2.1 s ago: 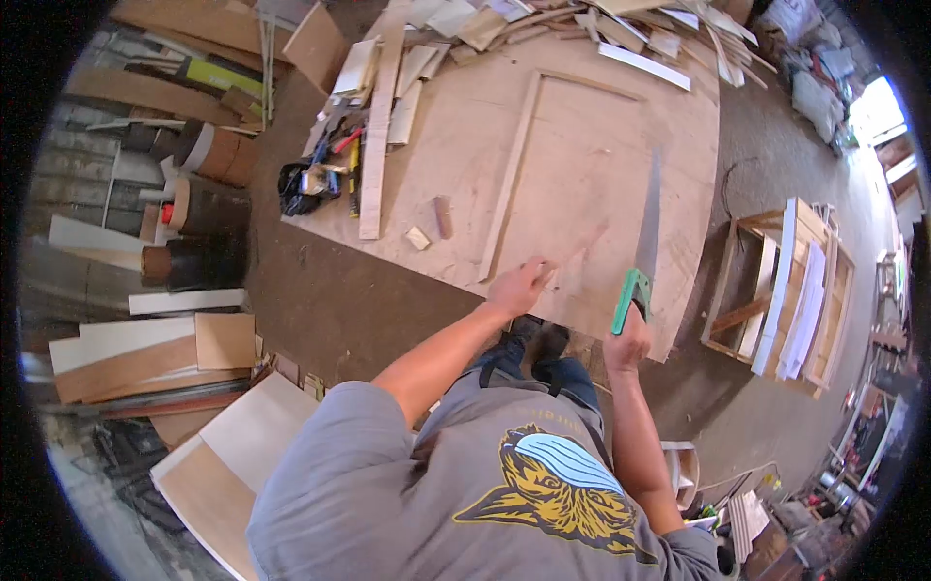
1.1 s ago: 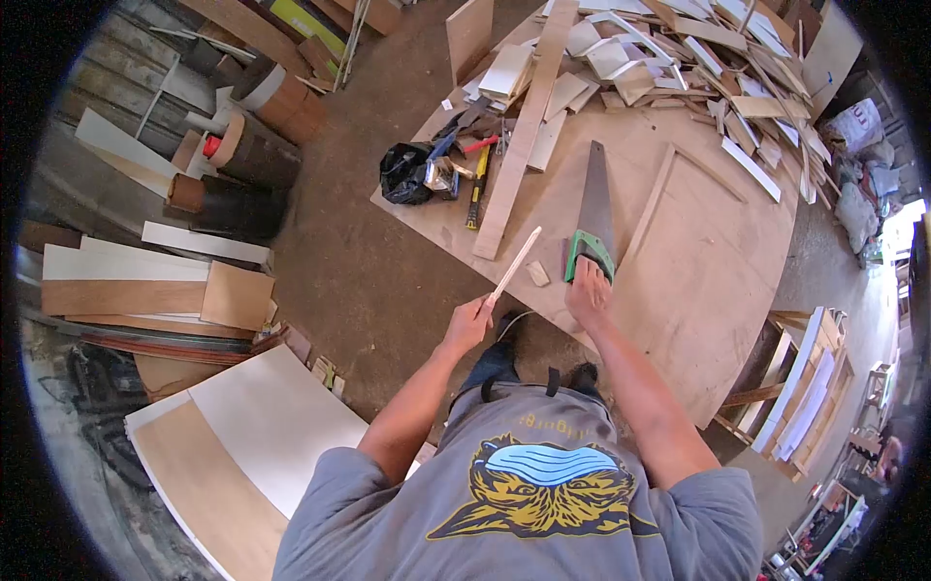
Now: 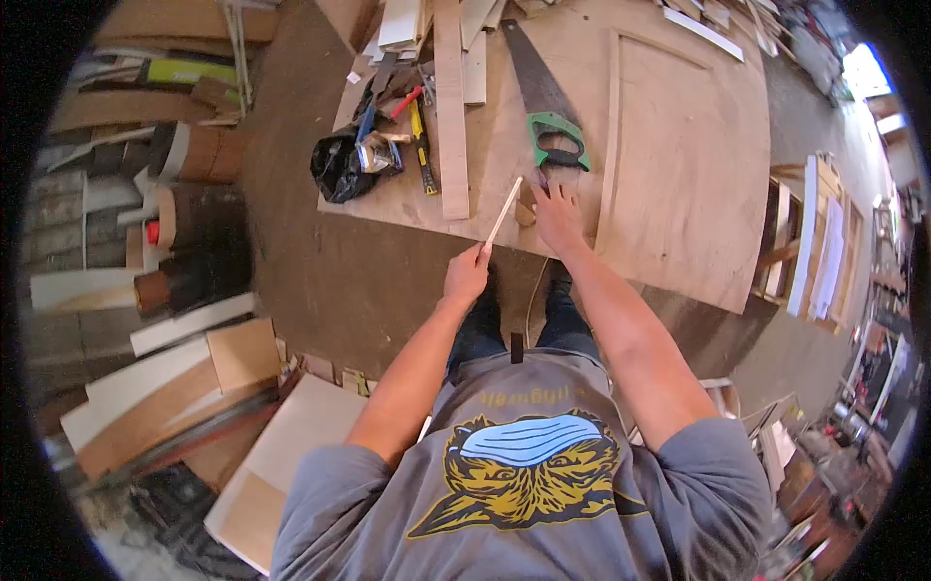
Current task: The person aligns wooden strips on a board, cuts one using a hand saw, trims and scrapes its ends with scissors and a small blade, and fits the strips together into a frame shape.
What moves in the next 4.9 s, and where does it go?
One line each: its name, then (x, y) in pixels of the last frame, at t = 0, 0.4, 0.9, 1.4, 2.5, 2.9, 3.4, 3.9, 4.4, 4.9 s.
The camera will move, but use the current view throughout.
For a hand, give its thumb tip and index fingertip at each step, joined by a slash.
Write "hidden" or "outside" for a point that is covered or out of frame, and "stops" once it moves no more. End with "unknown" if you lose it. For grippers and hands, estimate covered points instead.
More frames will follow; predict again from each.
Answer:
thin wooden strip: (492, 237) (478, 238) (502, 218) (540, 179) (647, 225) (714, 289) (643, 369) (499, 400) (456, 321) (399, 205)
small flat brown blade: (543, 182) (543, 182) (544, 187) (570, 157) (696, 151) (739, 191) (687, 275) (549, 313) (547, 227) (561, 185)
left hand: (488, 246)/(485, 248) (468, 249)/(468, 247) (493, 230)/(491, 229) (536, 192)/(534, 187) (649, 203)/(653, 228) (741, 224)/(732, 246) (688, 313)/(676, 334) (509, 370)/(513, 370) (470, 314)/(462, 312) (410, 202)/(401, 215)
right hand: (538, 208)/(537, 185) (536, 213)/(536, 191) (546, 208)/(541, 191) (580, 172)/(570, 157) (702, 149)/(699, 159) (761, 203)/(754, 194) (715, 309)/(714, 291) (566, 358)/(568, 337) (553, 247)/(556, 239) (407, 136)/(412, 125)

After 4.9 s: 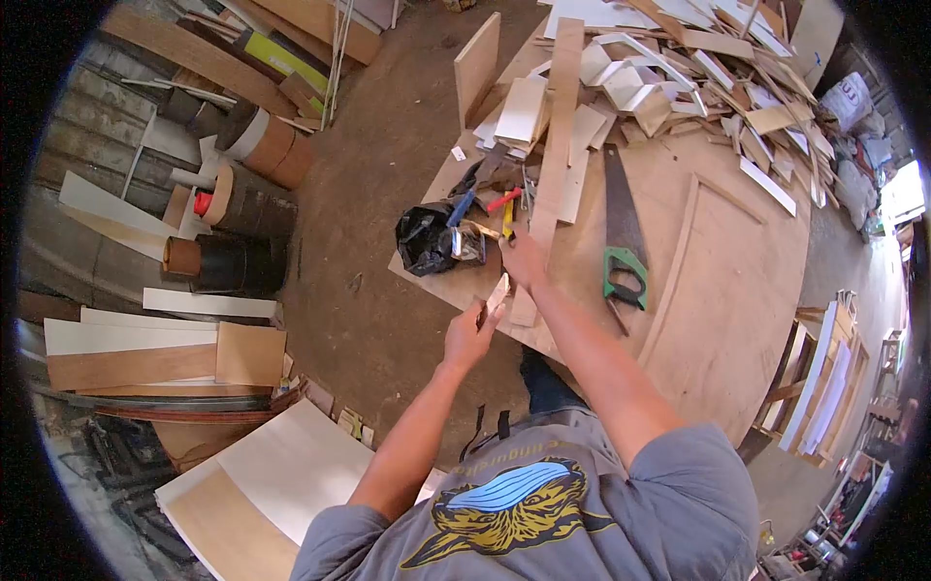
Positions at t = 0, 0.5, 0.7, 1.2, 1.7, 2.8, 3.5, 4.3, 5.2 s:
thin wooden strip: (487, 308) (436, 303) (412, 303) (366, 380) (370, 434) (461, 540) (399, 501) (425, 525) (438, 525)
red-handled scissors: (508, 198) (516, 187) (499, 198) (396, 350) (405, 416) (510, 531) (437, 520) (465, 530) (478, 530)
left hand: (500, 310)/(484, 316) (442, 306)/(437, 314) (425, 302)/(424, 303) (392, 365)/(385, 326) (400, 442)/(395, 391) (481, 555)/(490, 532) (404, 502)/(407, 501) (441, 523)/(443, 521) (459, 522)/(457, 521)
right hand: (503, 239)/(509, 228) (503, 196)/(507, 192) (496, 218)/(507, 202) (389, 383)/(385, 362) (395, 443)/(397, 432) (475, 543)/(511, 512) (414, 536)/(438, 523) (445, 545)/(468, 536) (458, 544)/(481, 536)

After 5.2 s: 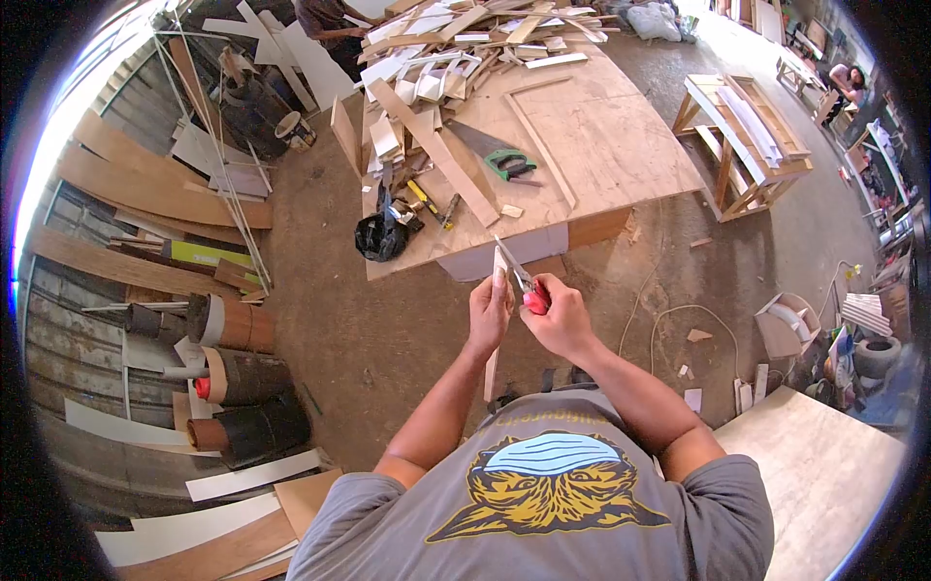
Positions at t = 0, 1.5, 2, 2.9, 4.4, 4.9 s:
thin wooden strip: (496, 312) (489, 316) (497, 289) (533, 277) (512, 300) (496, 287)
red-handled scissors: (525, 282) (534, 280) (559, 280) (541, 286) (510, 289) (551, 268)
left hand: (497, 273)/(508, 297) (477, 262)/(494, 285) (355, 288)/(385, 277) (501, 300)/(508, 308) (507, 277)/(524, 273) (488, 267)/(506, 278)
right hand: (524, 308)/(533, 286) (521, 305)/(536, 284) (552, 301)/(573, 283) (536, 286)/(552, 251) (513, 319)/(500, 264) (542, 294)/(554, 245)

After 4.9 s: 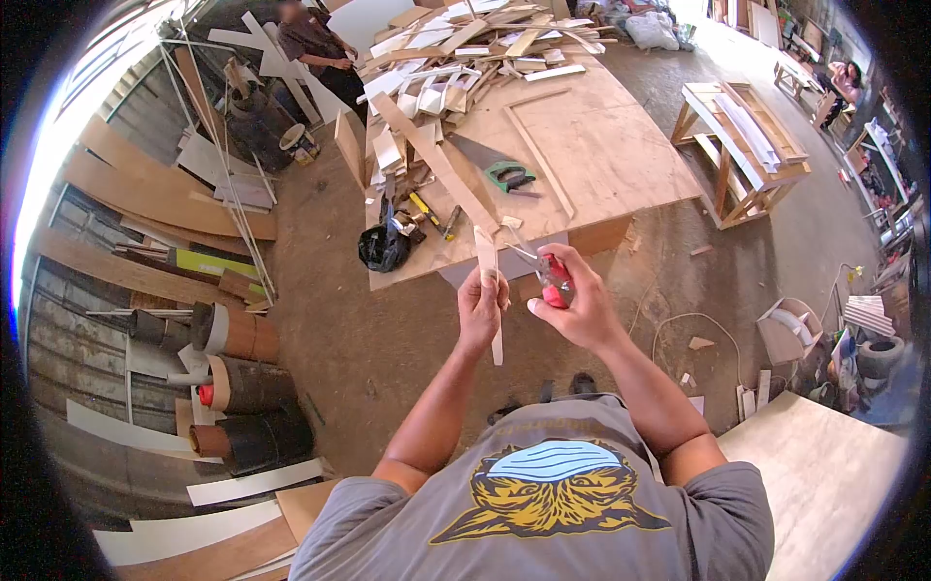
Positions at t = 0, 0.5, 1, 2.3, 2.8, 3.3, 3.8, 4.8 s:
thin wooden strip: (492, 293) (491, 295) (490, 299) (485, 317) (476, 319) (473, 326) (434, 338) (419, 261)
red-handled scissors: (544, 273) (526, 277) (522, 281) (516, 291) (508, 297) (504, 303) (451, 317) (479, 222)
left hand: (484, 273)/(502, 284) (486, 278)/(501, 292) (485, 281)/(499, 297) (477, 294)/(493, 318) (470, 299)/(486, 322) (461, 302)/(477, 323) (425, 313)/(443, 333) (419, 259)/(424, 279)
right hand: (535, 299)/(546, 251) (524, 304)/(531, 261) (514, 311)/(524, 272) (510, 316)/(521, 287) (499, 327)/(513, 294) (487, 329)/(504, 299) (437, 345)/(453, 316) (464, 227)/(486, 218)

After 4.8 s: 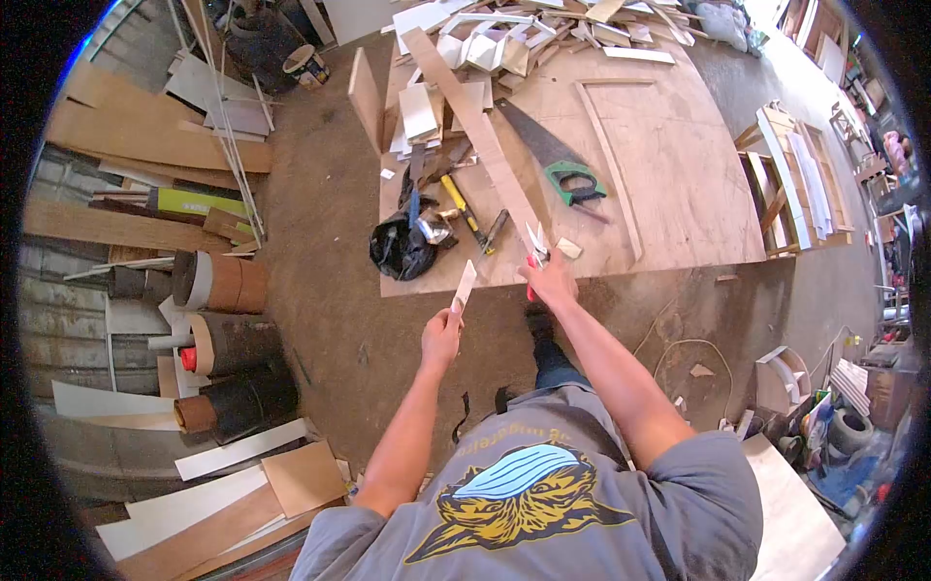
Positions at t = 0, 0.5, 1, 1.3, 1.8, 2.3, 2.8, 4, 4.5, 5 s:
thin wooden strip: (457, 305) (495, 255) (479, 260) (470, 265) (455, 373) (477, 427) (576, 431) (577, 426) (575, 421) (576, 417)
small flat brown blade: (591, 214) (591, 214) (578, 207) (524, 214) (474, 369) (518, 416) (638, 413) (642, 407) (637, 405) (633, 405)
red-handled scissors: (538, 257) (534, 212) stops
left hand: (458, 304)/(461, 327) (494, 256)/(491, 282) (477, 260)/(481, 272) (470, 268)/(479, 281) (451, 379)/(460, 387) (476, 432)/(481, 435) (579, 436)/(569, 436) (583, 430)/(574, 433) (580, 427)/(570, 429) (581, 420)/(570, 424)
right hand: (522, 270)/(549, 254) (543, 205)/(557, 196) (577, 214)/(581, 209) (521, 220)/(523, 208) (485, 372)/(472, 356) (525, 423)/(519, 407) (638, 425)/(647, 405) (646, 417)/(649, 402) (638, 415)/(642, 401) (637, 412)/(640, 397)

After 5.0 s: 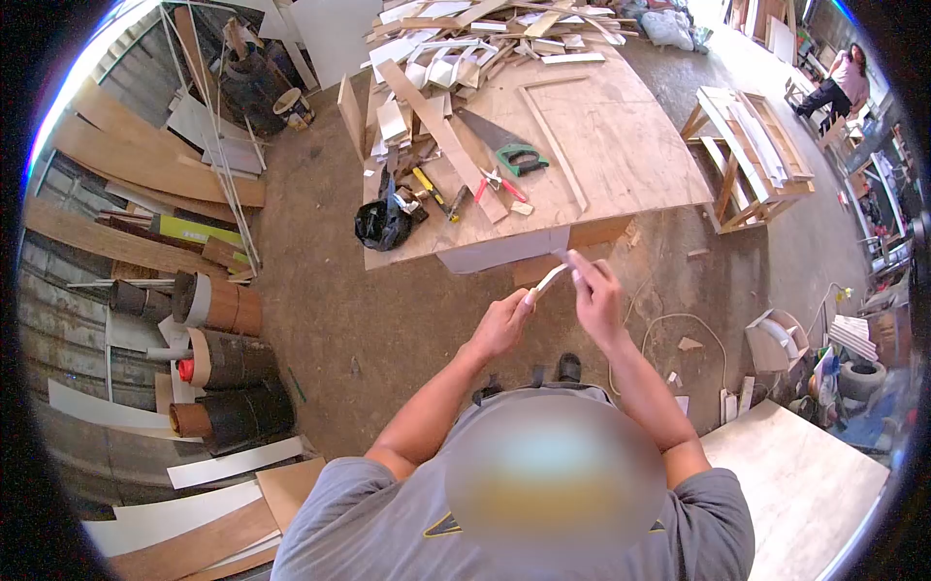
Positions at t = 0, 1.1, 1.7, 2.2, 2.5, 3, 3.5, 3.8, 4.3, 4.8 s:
thin wooden strip: (528, 299) (485, 336) (478, 336) (481, 339) (517, 310) (518, 305) (521, 297) (524, 293) stops
small flat brown blade: (569, 261) (580, 257) (560, 275) (565, 270) (551, 275) (557, 266) (572, 253) (558, 258) (586, 248) (563, 257)
right hand: (577, 273)/(572, 252) (591, 271)/(582, 255) (580, 288)/(569, 271) (582, 285)/(574, 267) (577, 284)/(569, 264) (573, 282)/(564, 262) (580, 267)/(576, 247) (568, 273)/(564, 254) (587, 262)/(586, 242) (574, 269)/(571, 250)

